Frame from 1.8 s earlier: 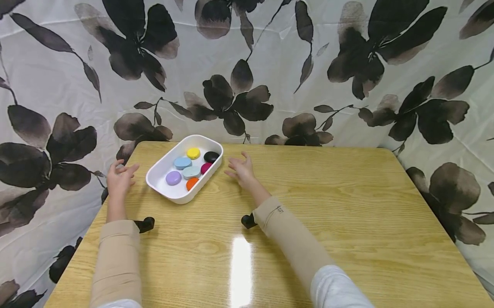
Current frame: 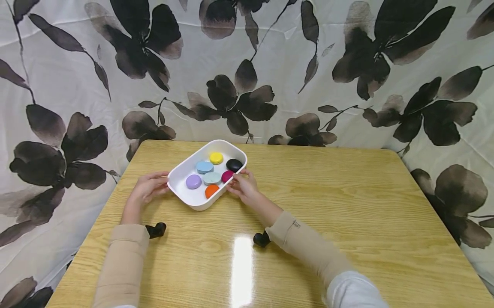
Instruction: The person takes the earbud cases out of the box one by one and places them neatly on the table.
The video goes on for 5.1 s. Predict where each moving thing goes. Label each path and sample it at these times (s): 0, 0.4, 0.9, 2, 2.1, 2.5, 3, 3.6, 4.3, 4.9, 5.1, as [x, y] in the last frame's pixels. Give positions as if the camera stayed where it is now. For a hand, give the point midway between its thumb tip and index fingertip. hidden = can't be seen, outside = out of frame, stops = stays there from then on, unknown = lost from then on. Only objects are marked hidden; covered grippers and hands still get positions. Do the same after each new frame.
white plastic box: [207, 175] [222, 183] [233, 193] [234, 192] [234, 192] [232, 191] [230, 197] [247, 212] [253, 221] stops
pale mint earbud case: [211, 178] [226, 186] [236, 196] [237, 196] [237, 196] [235, 196] [229, 203] [244, 218] [250, 227] stops
orange earbud case: [211, 191] [225, 201] [236, 212] [236, 211] [236, 211] [233, 211] [219, 215] [233, 231] [238, 240] stops
magenta earbud case: [227, 177] [242, 186] [254, 197] [254, 197] [254, 197] [252, 197] [244, 212] [260, 231] [266, 242] stops
light blue earbud case: [204, 167] [219, 173] [230, 182] [230, 182] [230, 182] [229, 181] [232, 188] [249, 200] [256, 207] stops
lavender earbud case: [193, 181] [207, 189] [216, 197] [217, 197] [217, 197] [216, 195] [213, 194] [229, 205] [235, 213] stops
yellow earbud case: [216, 157] [231, 165] [243, 173] [243, 173] [242, 173] [243, 173] [249, 185] [269, 201] [276, 210] stops
left hand: [173, 176] [187, 183] [197, 190] [202, 207] [203, 208] [200, 205] [192, 194] [209, 205] [214, 212] stops
right hand: [242, 173] [257, 184] [270, 196] [269, 160] [268, 160] [266, 163] [272, 183] [295, 204] [303, 214] [277, 201] [259, 216]

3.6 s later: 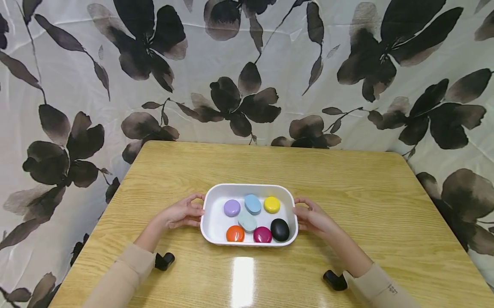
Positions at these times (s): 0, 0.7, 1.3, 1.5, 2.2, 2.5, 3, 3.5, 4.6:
white plastic box: [249, 215] [256, 224] stops
pale mint earbud case: [247, 222] [253, 230] [253, 231] [253, 231] [253, 232] [254, 233] [280, 194] [312, 196] [315, 199]
orange earbud case: [235, 234] [241, 244] stops
magenta earbud case: [262, 234] [269, 246] stops
light blue earbud case: [252, 204] [259, 212] stops
lavender earbud case: [232, 208] [238, 216] stops
yellow earbud case: [272, 204] [279, 213] stops
left hand: [211, 207] [217, 215] stops
right hand: [298, 207] [307, 218] [281, 205] [261, 220] [254, 237] [254, 236] [280, 196] [312, 194] [300, 191]

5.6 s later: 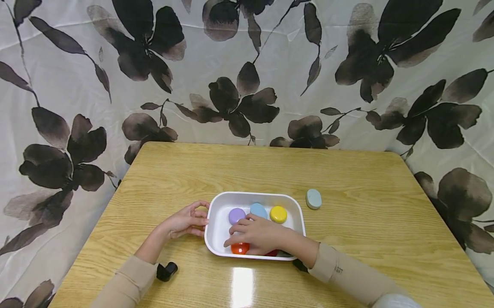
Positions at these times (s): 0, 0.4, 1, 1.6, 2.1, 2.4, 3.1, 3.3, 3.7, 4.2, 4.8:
orange earbud case: [240, 246] [240, 247] [255, 216] [320, 187] [331, 200] stops
right hand: [240, 250] [241, 253] [257, 221] [320, 188] [332, 200] [332, 203] [318, 192] [298, 202] [277, 229] [271, 247] [267, 252]

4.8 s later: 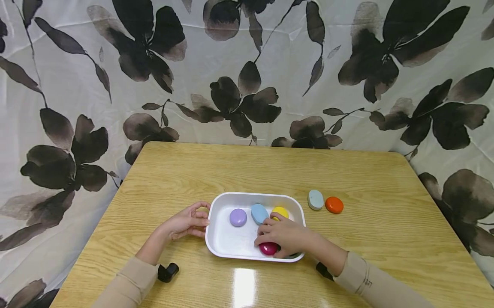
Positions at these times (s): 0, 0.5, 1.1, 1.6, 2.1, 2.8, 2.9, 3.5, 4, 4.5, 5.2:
magenta earbud case: [269, 246] [270, 233] [334, 192] [356, 204] [355, 207] stops
right hand: [268, 253] [271, 238] [333, 195] [357, 204] [356, 209] [333, 189] [323, 191] [265, 210] [258, 219] [260, 221] [264, 219]

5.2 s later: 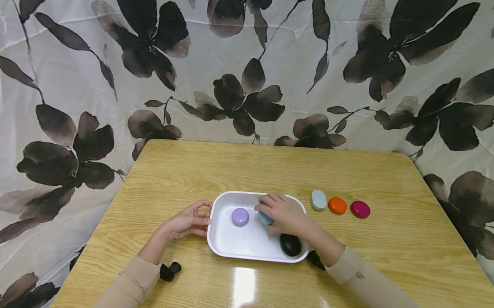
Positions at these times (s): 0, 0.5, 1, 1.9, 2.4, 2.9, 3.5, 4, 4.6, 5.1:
light blue earbud case: [266, 216] [298, 202] [323, 214] [323, 226] stops
lavender earbud case: [240, 216] [240, 216] [240, 216] [240, 216] [240, 216] [240, 216] [240, 216] [238, 218] [238, 218] [246, 201]
right hand: [266, 218] [298, 207] [323, 216] [322, 228] [305, 207] [265, 202] [243, 217] [240, 219] [239, 219] [249, 208]

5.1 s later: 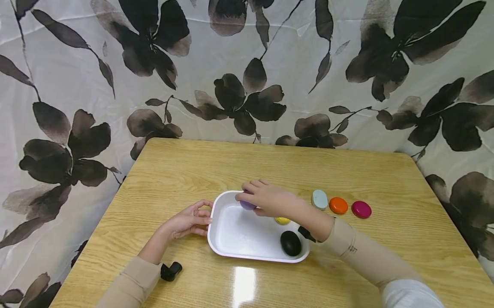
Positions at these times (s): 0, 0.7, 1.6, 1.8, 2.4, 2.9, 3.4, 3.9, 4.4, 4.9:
lavender earbud case: [248, 201] [321, 201] [344, 227] stops
right hand: [251, 207] [323, 204] [344, 228] [343, 229] [336, 213] [294, 209] [277, 211] [278, 218] stops

